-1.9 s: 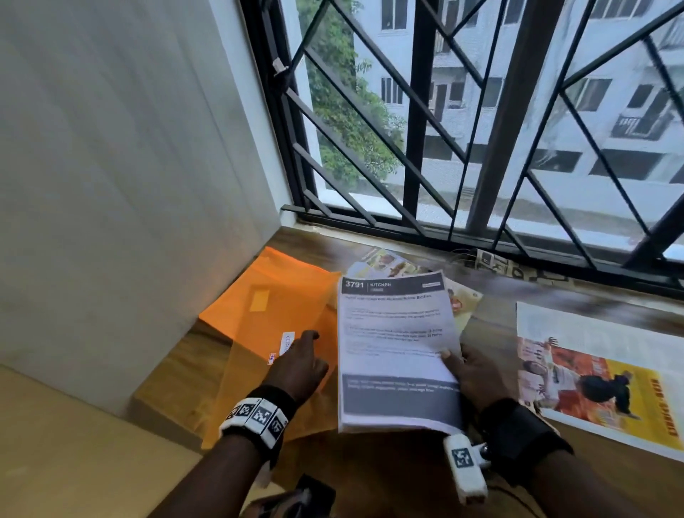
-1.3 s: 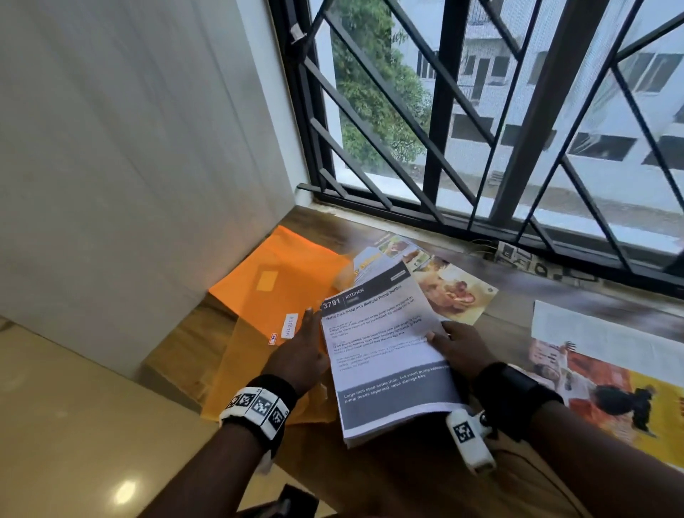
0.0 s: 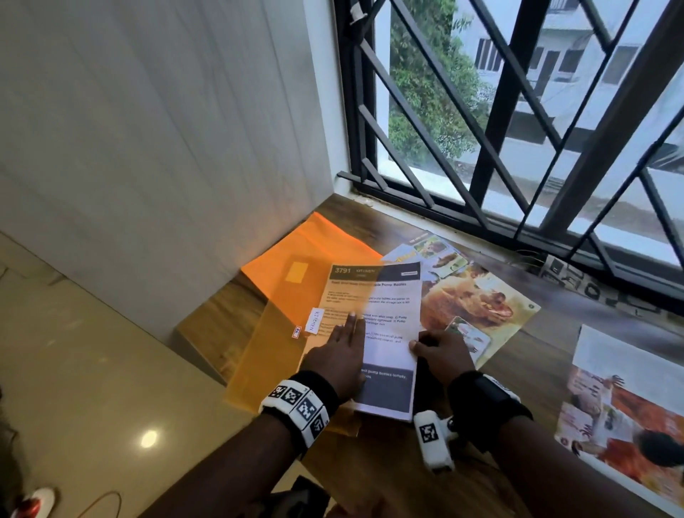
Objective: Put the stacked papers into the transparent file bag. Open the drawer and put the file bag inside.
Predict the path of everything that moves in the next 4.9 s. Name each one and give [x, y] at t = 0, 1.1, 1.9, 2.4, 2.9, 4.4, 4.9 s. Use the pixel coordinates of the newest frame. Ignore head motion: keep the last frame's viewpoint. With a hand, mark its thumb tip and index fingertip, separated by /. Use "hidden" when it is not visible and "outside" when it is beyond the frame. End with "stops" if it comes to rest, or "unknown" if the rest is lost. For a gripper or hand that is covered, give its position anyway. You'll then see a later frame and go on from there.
stack of printed papers: [366, 336] [331, 322] [336, 331] [342, 315] stops
transparent orange-tinted file bag: [301, 336] [335, 330] [337, 340] [342, 324] stops
left hand: [360, 372]/[360, 316] [381, 366]/[389, 321] [299, 349]/[282, 327] [281, 325]/[285, 293] [285, 338]/[279, 307] [213, 371]/[242, 390] [218, 364]/[251, 375]
right hand: [413, 344]/[410, 343] [379, 345]/[375, 345] [374, 360]/[393, 354] [381, 356]/[396, 344] [374, 369]/[405, 371] [331, 506]/[327, 492] [351, 508]/[347, 475]

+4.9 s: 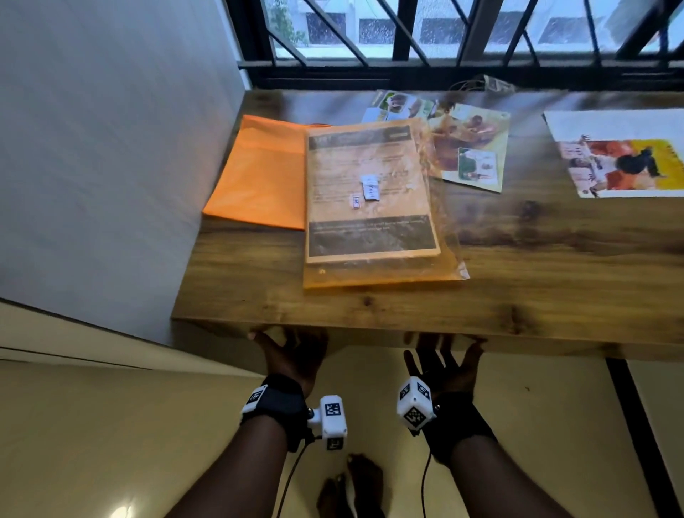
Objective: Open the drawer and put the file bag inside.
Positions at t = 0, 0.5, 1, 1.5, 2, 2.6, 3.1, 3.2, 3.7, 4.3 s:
stack of printed papers: [368, 190] [368, 190] [368, 190] [368, 190] [368, 190] [368, 190] [365, 187] [365, 185] [368, 175] [395, 178]
transparent orange-tinted file bag: [376, 201] [376, 201] [376, 201] [376, 201] [376, 201] [373, 203] [369, 198] [369, 198] [373, 192] [394, 202]
wooden drawer: [390, 337] [406, 363] [408, 405] [386, 387] stops
left hand: [250, 327]/[288, 319] [233, 401]/[282, 394] [207, 505]/[266, 494] outside outside [325, 262]/[324, 267] [329, 260]/[314, 255] [327, 257]/[314, 256] [312, 246]/[282, 243] [347, 262]/[347, 255]
right hand: [478, 339]/[441, 330] [498, 424]/[448, 401] outside/[457, 503] outside [489, 508]/[469, 516] [450, 253]/[460, 247] [430, 225]/[435, 228] [423, 224]/[429, 226] [427, 232]/[429, 206] [424, 268]/[438, 237]

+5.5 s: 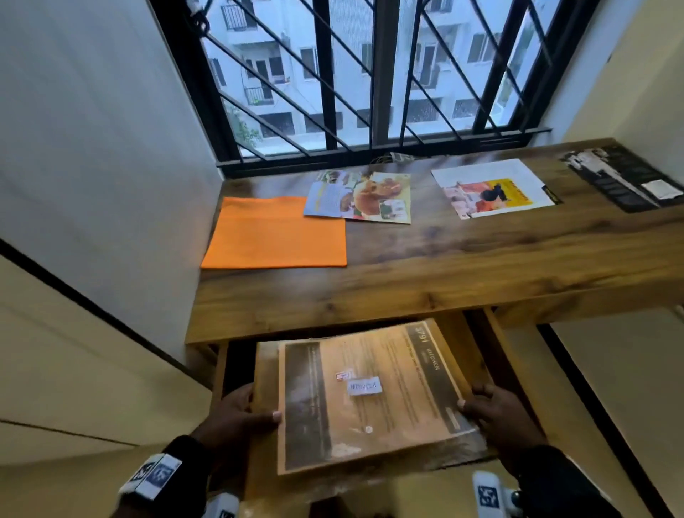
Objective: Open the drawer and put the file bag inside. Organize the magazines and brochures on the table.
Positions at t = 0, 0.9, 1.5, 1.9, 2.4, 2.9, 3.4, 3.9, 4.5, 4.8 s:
stack of printed papers: [369, 393] [354, 377] [362, 349] [362, 349] hidden hidden hidden hidden hidden hidden
transparent orange-tinted file bag: [363, 404] [359, 384] [360, 378] [360, 378] hidden hidden hidden hidden hidden hidden
wooden drawer: [369, 411] [369, 411] [365, 400] [359, 369] [347, 338] [358, 328] hidden hidden hidden hidden
bear picture magazine: [359, 197] [359, 197] [359, 197] [359, 197] [359, 197] [359, 197] [359, 197] [362, 186] [387, 194] [400, 208]
left hand: [284, 415]/[282, 391] [305, 409]/[292, 391] [356, 473]/[371, 452] [339, 407]/[362, 347] [329, 336]/[354, 291] [360, 337]/[353, 294] [365, 237]/[359, 226] [377, 227]/[366, 211] [386, 237]/[374, 205] [381, 250]/[378, 210]
right hand: [459, 404]/[458, 399] [447, 392]/[446, 381] [411, 461]/[394, 446] [401, 404]/[379, 342] [387, 344]/[381, 303] [372, 324]/[372, 289] [394, 239]/[385, 235] [401, 225]/[396, 208] [408, 220]/[404, 216] [419, 208]/[413, 192]

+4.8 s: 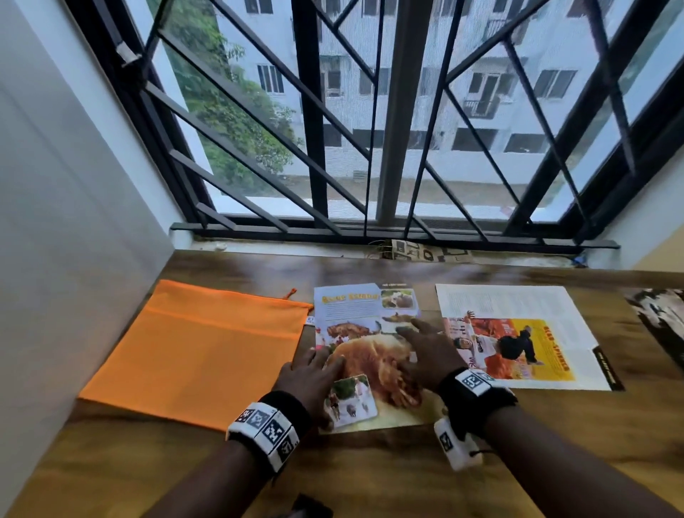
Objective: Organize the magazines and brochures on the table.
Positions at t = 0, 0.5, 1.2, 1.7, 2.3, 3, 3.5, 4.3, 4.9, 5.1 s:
bear picture magazine: [372, 352] [377, 374] [385, 376] [382, 375] [382, 375] [382, 375] [382, 375] [382, 375] [376, 382] hidden
white magazine with breakdancer picture: [522, 336] [522, 336] [523, 335] [553, 375] [567, 406] [525, 374] [509, 372] [398, 377] [374, 384] [385, 373]
left hand: [327, 422]/[340, 351] [359, 424]/[354, 361] [418, 400]/[412, 351] [464, 385]/[466, 343] [472, 385]/[476, 347] [503, 356]/[484, 324] [498, 334]/[476, 315] [364, 367]/[342, 318] [339, 384]/[333, 360] [346, 358]/[328, 328]
right hand: [397, 362]/[397, 328] [399, 398]/[399, 351] [462, 373]/[461, 338] [480, 393]/[485, 354] [496, 401]/[492, 383] [525, 402]/[556, 356] [536, 407]/[541, 342] [452, 362]/[456, 355] [420, 358]/[421, 349] [432, 354]/[431, 349]

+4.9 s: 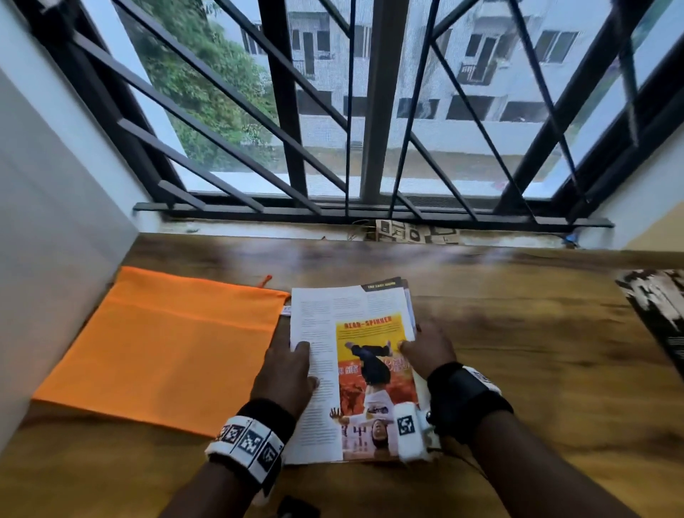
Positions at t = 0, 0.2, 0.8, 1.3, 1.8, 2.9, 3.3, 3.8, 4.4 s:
white magazine with breakdancer picture: [355, 372] [366, 360] [498, 301] [505, 326] [553, 366] [559, 375] stops
black magazine with tower picture: [657, 310] [657, 310] [657, 310] [657, 310] [657, 310] outside outside outside outside
left hand: [315, 375]/[309, 350] [323, 348]/[305, 317] [436, 303]/[433, 280] [456, 320]/[456, 305] [520, 357]/[510, 328] [637, 338]/[620, 303] [668, 317]/[627, 287] [675, 288]/[655, 279] [611, 303]/[611, 301]
right hand: [402, 346]/[404, 336] [414, 343]/[413, 337] [566, 320]/[565, 306] [582, 364]/[569, 358] [625, 383]/[613, 374] outside outside outside outside

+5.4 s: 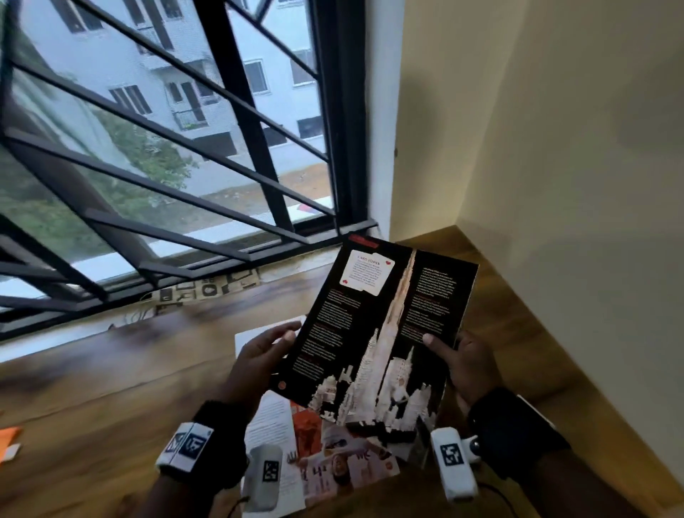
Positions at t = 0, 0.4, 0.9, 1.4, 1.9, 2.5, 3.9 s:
black magazine with tower picture: [379, 342] [325, 395] [298, 415] [296, 412] [277, 342] [300, 326] [457, 385]
left hand: [290, 332]/[301, 324] [269, 391]/[260, 346] [254, 417]/[259, 372] [255, 415]/[254, 373] [219, 336]/[229, 323] [238, 347]/[244, 327] [398, 369]/[372, 357]
right hand: [427, 336]/[427, 329] [373, 357]/[370, 355] [347, 376]/[362, 353] [351, 359]/[353, 353] [349, 319]/[344, 310] [379, 315]/[368, 316] [500, 342]/[507, 338]

